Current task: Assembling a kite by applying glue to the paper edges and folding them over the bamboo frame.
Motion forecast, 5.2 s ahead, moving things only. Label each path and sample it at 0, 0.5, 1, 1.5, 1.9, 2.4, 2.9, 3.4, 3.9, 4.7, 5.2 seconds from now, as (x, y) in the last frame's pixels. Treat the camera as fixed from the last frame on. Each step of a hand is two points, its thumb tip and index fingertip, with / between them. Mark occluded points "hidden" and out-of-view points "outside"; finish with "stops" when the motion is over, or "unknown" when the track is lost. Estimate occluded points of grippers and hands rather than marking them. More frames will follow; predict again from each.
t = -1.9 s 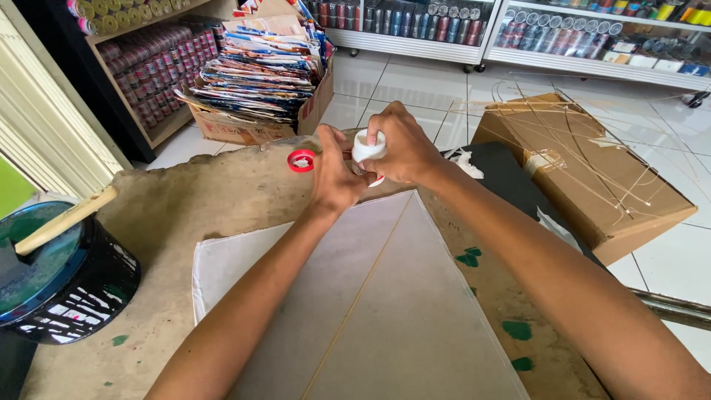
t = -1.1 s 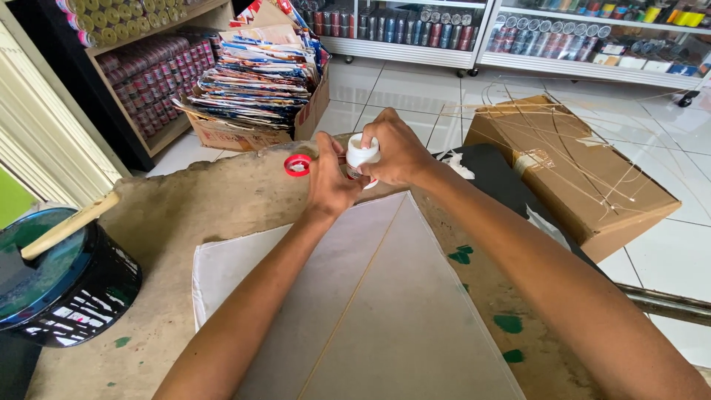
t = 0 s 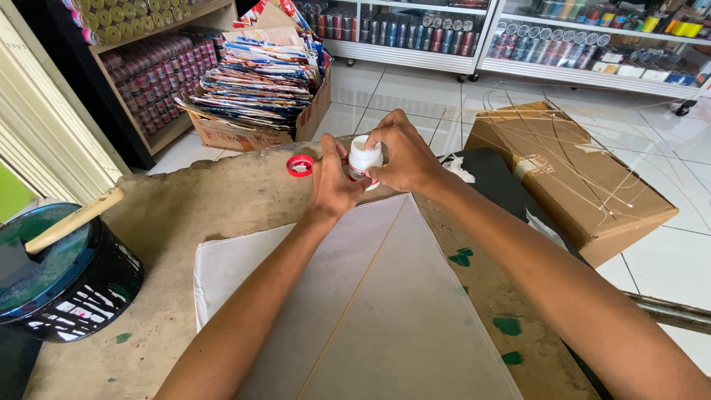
left hand: (370, 180)/(345, 152) (370, 179)/(347, 152) (426, 247)/(434, 240) (446, 320)/(454, 294) (446, 328)/(458, 297) (444, 329)/(453, 284) (443, 331)/(448, 282) stops
right hand: (370, 174)/(367, 150) (389, 185)/(389, 155) (473, 272)/(457, 258) (485, 322)/(471, 291) (493, 319)/(476, 299) (505, 312)/(469, 291) (498, 308)/(459, 285) (509, 325)/(471, 315) (532, 354)/(488, 344) (517, 327)/(476, 306) (523, 341)/(487, 338)

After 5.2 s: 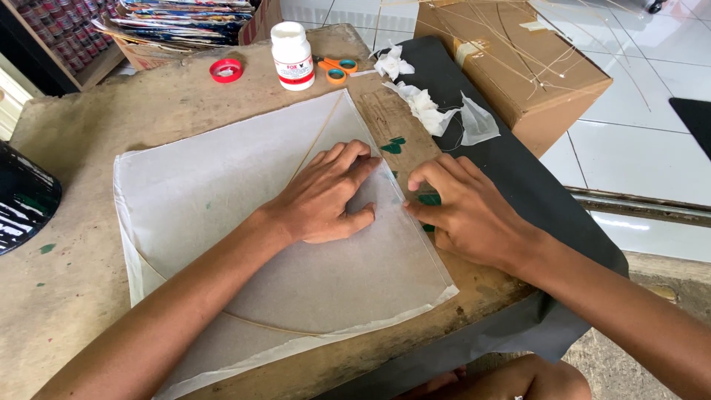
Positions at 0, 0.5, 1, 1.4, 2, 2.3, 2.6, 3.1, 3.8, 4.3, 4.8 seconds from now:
white glue jar with red label: (292, 57) (292, 57) (292, 57) (286, 52) (283, 49) (280, 45) (280, 44) (287, 38) stops
white paper kite with bamboo frame: (280, 246) (280, 246) (280, 246) (280, 246) (280, 246) (280, 246) (280, 246) (280, 246) (283, 220) (279, 217) (278, 215)
left hand: (371, 210)/(376, 169) (371, 201)/(381, 157) (288, 70)/(283, 78) (299, 73)/(261, 29) (296, 71)/(262, 34) (295, 71)/(263, 36) (296, 72)/(262, 39) (301, 104)/(296, 88) (311, 105)/(315, 98) (322, 81)/(318, 77) (347, 78)/(344, 79)
right hand: (443, 209)/(412, 213) (453, 189)/(420, 178) (363, 93)/(354, 70) (287, 63)/(286, 35) (286, 63)/(287, 38) (288, 63)/(289, 35) (289, 62)/(290, 32) (343, 80)/(327, 53) (353, 88)/(328, 64) (347, 70)/(331, 36) (365, 76)/(352, 41)

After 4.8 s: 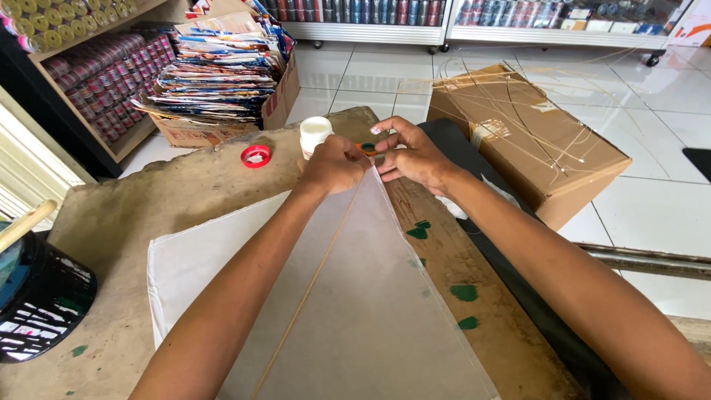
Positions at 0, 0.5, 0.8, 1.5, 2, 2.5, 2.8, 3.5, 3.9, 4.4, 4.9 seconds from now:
white paper kite with bamboo frame: (302, 302) (305, 300) (305, 296) (305, 300) (305, 307) (288, 315) (268, 320) (274, 316) (276, 310) (275, 320) (273, 321)
left hand: (370, 167)/(366, 165) (376, 165)/(371, 166) (375, 172)/(369, 164) (361, 168)/(359, 154) (351, 172)/(350, 153) (328, 176)/(329, 155) (296, 179)/(295, 159) (278, 177)/(271, 154) (369, 242)/(372, 234) (380, 272)/(384, 248) (377, 273)/(378, 244)
right hand: (387, 164)/(373, 131) (399, 192)/(385, 148) (400, 195)/(389, 151) (402, 201)/(387, 156) (401, 207)/(384, 162) (407, 215)/(395, 171) (398, 239)/(390, 181) (408, 253)/(386, 182) (406, 259)/(385, 198) (416, 271)/(401, 242) (416, 270)/(396, 240)

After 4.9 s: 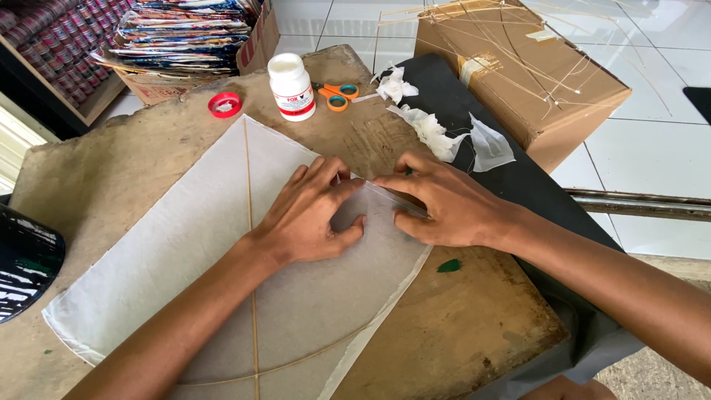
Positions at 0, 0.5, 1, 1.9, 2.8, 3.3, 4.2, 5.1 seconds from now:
white glue jar with red label: (292, 88) (292, 88) (292, 88) (292, 88) (292, 88) (292, 88) (277, 83) (282, 84)
left hand: (359, 220)/(361, 190) (358, 220)/(358, 190) (360, 219)/(358, 194) (359, 220)/(357, 193) (360, 221)/(357, 194) (358, 219)/(356, 195) (301, 112)/(258, 70) (294, 107)/(256, 63)
right hand: (399, 214)/(379, 185) (399, 217)/(372, 185) (405, 219)/(376, 191) (445, 232)/(426, 220) (416, 223)/(389, 195) (456, 236)/(428, 223) (327, 114)/(331, 86) (293, 98)/(284, 68)

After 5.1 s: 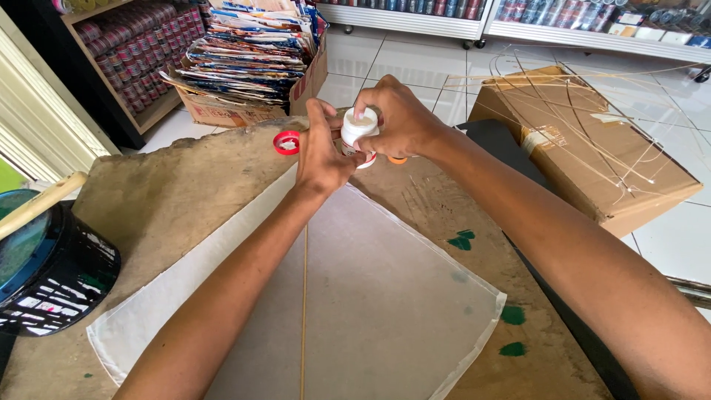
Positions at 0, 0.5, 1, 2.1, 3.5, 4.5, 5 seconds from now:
left hand: (365, 157)/(337, 113) (372, 176)/(365, 139) (451, 298)/(460, 274) (452, 301)/(461, 285) (453, 300)/(462, 286) (454, 299)/(470, 278) (454, 302)/(472, 281)
right hand: (364, 148)/(360, 119) (423, 207)/(410, 158) (521, 304)/(491, 273) (528, 331)/(493, 300) (545, 318)/(504, 289) (510, 300)/(491, 244) (500, 309)/(487, 243)

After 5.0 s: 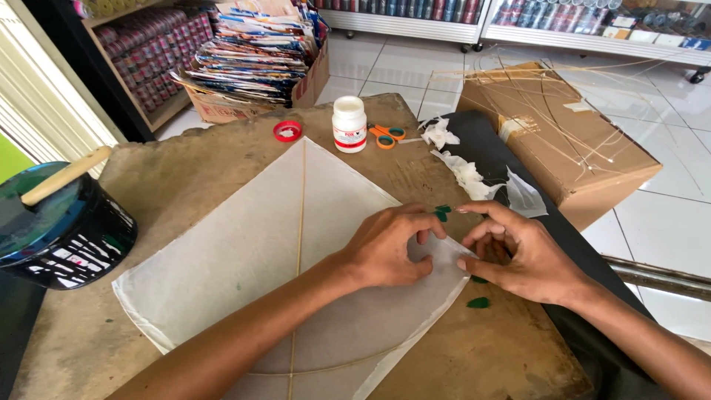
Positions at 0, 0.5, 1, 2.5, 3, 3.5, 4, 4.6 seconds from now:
white paper kite with bamboo frame: (297, 272) (297, 272) (298, 280) (336, 298) (333, 294) (331, 296) (334, 294) (337, 295)
left hand: (424, 258)/(440, 241) (427, 258)/(440, 238) (388, 220)/(413, 192) (233, 219)/(239, 188) (214, 225)/(223, 185) (210, 224)/(218, 187) (199, 215)/(207, 189) (204, 214)/(207, 194)
right hand: (466, 266)/(455, 210) (465, 266)/(454, 210) (470, 263)/(457, 206) (275, 212)/(254, 169) (255, 214)/(233, 170) (260, 215)/(237, 173) (236, 218)/(214, 179) (233, 218)/(207, 177)

